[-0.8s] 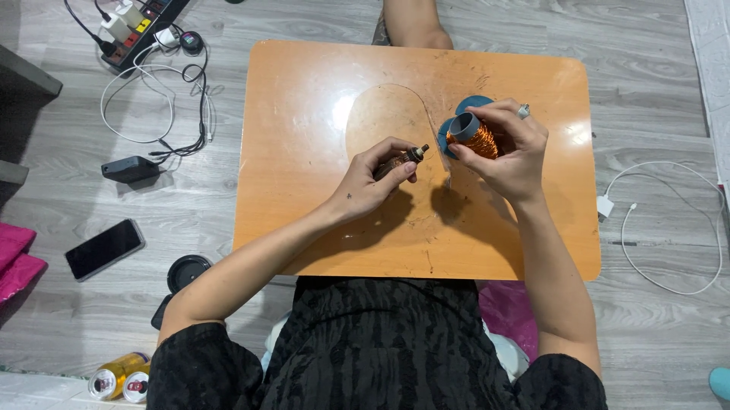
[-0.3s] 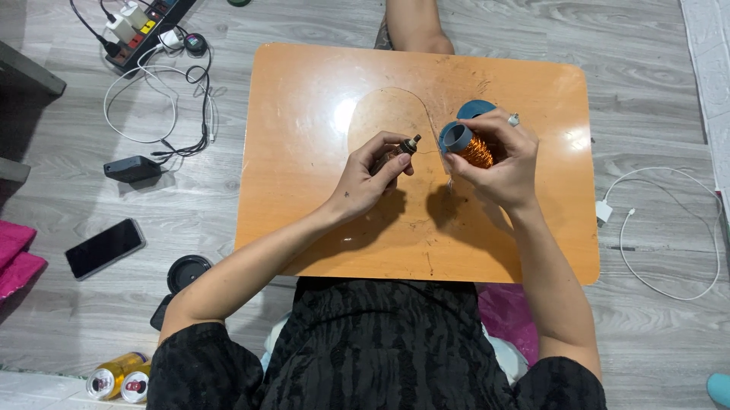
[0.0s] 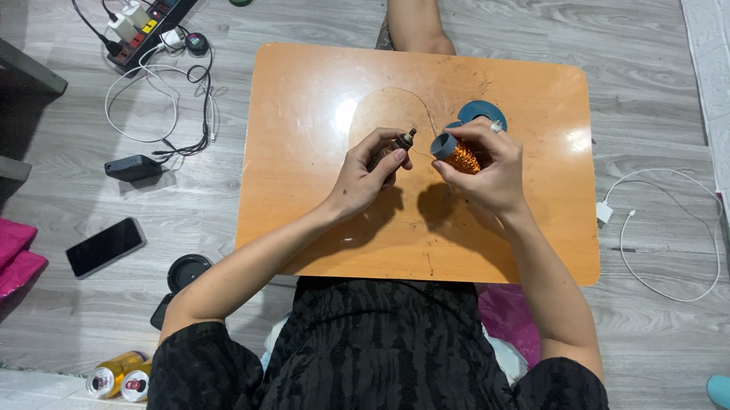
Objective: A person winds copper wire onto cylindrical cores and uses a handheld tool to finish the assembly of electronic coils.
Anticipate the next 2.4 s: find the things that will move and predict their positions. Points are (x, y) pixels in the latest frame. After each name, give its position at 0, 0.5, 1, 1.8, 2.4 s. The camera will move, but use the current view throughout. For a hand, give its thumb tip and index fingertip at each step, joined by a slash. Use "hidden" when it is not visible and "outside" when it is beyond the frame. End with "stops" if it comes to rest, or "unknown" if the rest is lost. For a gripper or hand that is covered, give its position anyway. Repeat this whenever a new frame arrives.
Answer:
left hand: (401, 150)/(410, 136) (408, 160)/(418, 152) (394, 158)/(412, 142) stops

